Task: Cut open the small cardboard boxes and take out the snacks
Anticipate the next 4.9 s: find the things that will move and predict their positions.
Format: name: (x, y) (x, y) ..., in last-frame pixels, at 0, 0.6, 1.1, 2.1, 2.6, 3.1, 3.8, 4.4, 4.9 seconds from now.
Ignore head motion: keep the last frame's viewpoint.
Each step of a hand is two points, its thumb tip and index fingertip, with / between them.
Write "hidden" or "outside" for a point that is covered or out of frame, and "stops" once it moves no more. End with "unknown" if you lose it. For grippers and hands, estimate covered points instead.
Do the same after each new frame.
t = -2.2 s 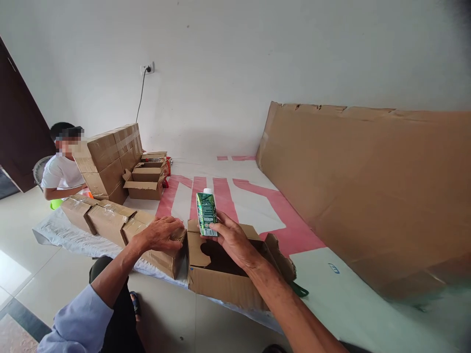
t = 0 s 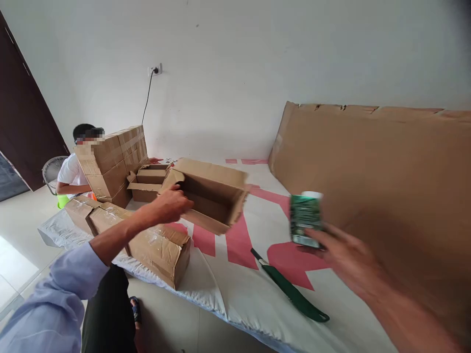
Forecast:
green utility knife: (291, 289) (291, 289) (291, 289) (291, 289) (291, 289) (291, 289) (291, 289) (246, 282) (174, 265)
small cardboard box: (206, 196) (146, 192) (147, 197) (154, 192) (156, 181) (154, 185) stops
small cardboard box: (158, 250) (158, 250) (158, 250) (158, 250) (158, 250) (158, 250) (199, 259) stops
left hand: (178, 210)/(182, 215) (131, 203)/(130, 206) (132, 205)/(133, 207) (154, 201)/(152, 197) (160, 191)/(156, 184) (146, 224)/(153, 211) (170, 243)/(165, 235) (163, 250)/(162, 241) (166, 248)/(161, 245)

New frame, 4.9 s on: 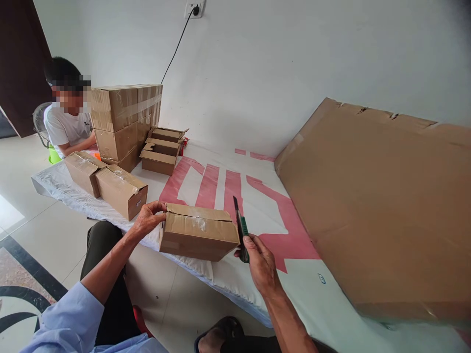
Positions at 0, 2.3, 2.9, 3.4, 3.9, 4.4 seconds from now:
green utility knife: (242, 233) hidden (274, 251) stops
small cardboard box: (199, 232) (197, 231) (194, 232) (193, 234) (196, 238) (196, 242)
left hand: (173, 216)/(166, 214) (171, 237)/(174, 197) (166, 246)/(176, 201) (166, 244)/(178, 202) (169, 248)/(178, 200) (179, 238)/(180, 204)

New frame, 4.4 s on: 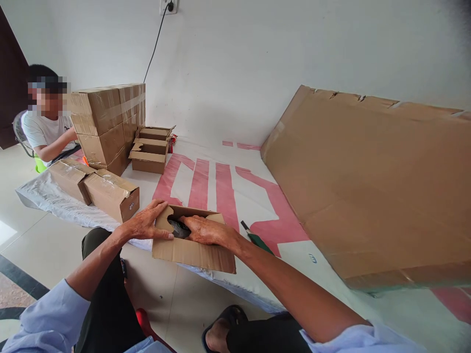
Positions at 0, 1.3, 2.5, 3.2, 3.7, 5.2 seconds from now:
small cardboard box: (191, 241) (197, 237) (198, 237) (251, 254) stops
green and clear bag of beans: (179, 228) hidden (183, 228) (202, 217) (188, 172) (211, 175)
left hand: (174, 240)/(173, 204) (171, 212)/(173, 208) (171, 233)/(170, 209) (183, 217)/(192, 198) (166, 187)/(164, 183) (196, 187)/(195, 191)

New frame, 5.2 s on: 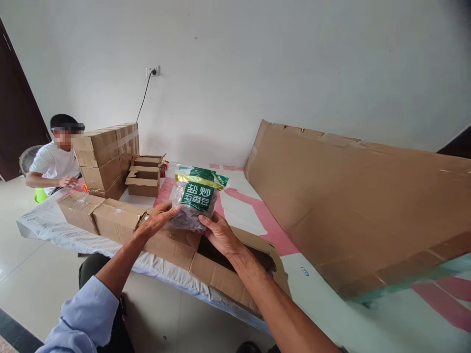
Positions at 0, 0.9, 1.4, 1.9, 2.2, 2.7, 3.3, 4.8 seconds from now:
green and clear bag of beans: (196, 197) (190, 199) (188, 200) (186, 200) (191, 198) (206, 179) (213, 183) hidden
left hand: (183, 208)/(184, 212) (182, 212)/(181, 208) (181, 212)/(179, 207) (179, 214)/(177, 208) (178, 215)/(178, 206) (171, 244)/(174, 223) (157, 254)/(174, 229) unknown
right hand: (198, 215)/(197, 210) (192, 215)/(191, 210) (190, 218)/(188, 210) (188, 219)/(188, 212) (193, 217)/(194, 209) (205, 198)/(211, 193) (216, 202)/(221, 197) (238, 230)/(231, 222)

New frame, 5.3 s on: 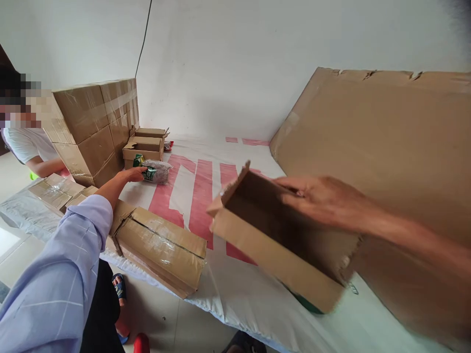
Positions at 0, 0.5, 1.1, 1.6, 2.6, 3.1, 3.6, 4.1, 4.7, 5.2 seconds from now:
green utility knife: (308, 304) (308, 304) (308, 304) (308, 304) (308, 304) (308, 304) (295, 268) (242, 276) (238, 263) (309, 272)
small cardboard box: (283, 237) (156, 187) (144, 174) (149, 158) (142, 161) stops
small cardboard box: (160, 250) (160, 250) (160, 250) (160, 250) (176, 257) (211, 290) (206, 285) (206, 287) (206, 281) (204, 270)
right hand: (271, 197)/(258, 198) (155, 172)/(152, 172) (237, 212)/(230, 208) (235, 252)/(227, 246) (197, 290)/(211, 239) (262, 287)/(252, 261) (298, 275)/(290, 273) (239, 266)/(241, 271) (232, 251)/(245, 261) (323, 278)/(309, 267)

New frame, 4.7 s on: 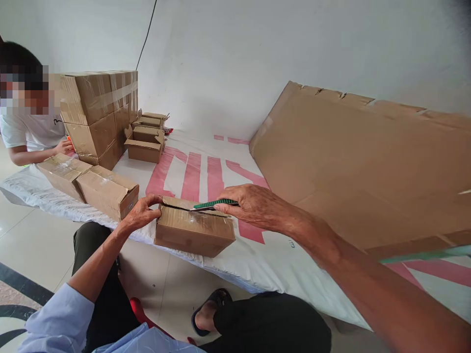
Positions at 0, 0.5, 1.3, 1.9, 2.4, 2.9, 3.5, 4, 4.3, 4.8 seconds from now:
green utility knife: (216, 204) (263, 224) (268, 233) (273, 244) stops
yellow snack box: hidden (196, 217) (190, 216) (219, 193) (200, 190) (192, 176) (183, 180) (183, 176) (186, 171) (186, 172)
left hand: (159, 215)/(167, 205) (166, 226)/(170, 194) (165, 239)/(169, 199) (177, 210)/(172, 174) (183, 170)/(177, 162) (172, 183)/(170, 172) (165, 172)/(166, 171) (167, 165)/(169, 167) (175, 161)/(172, 164) (174, 162)/(172, 165)
right hand: (213, 205)/(221, 213) (273, 230)/(266, 227) (199, 224)/(191, 213) (227, 182)/(221, 175) (212, 183)/(201, 180) (211, 182)/(205, 178) (200, 188)/(198, 188) (197, 183)/(197, 182) (197, 176)/(199, 176) (197, 178)/(196, 177)

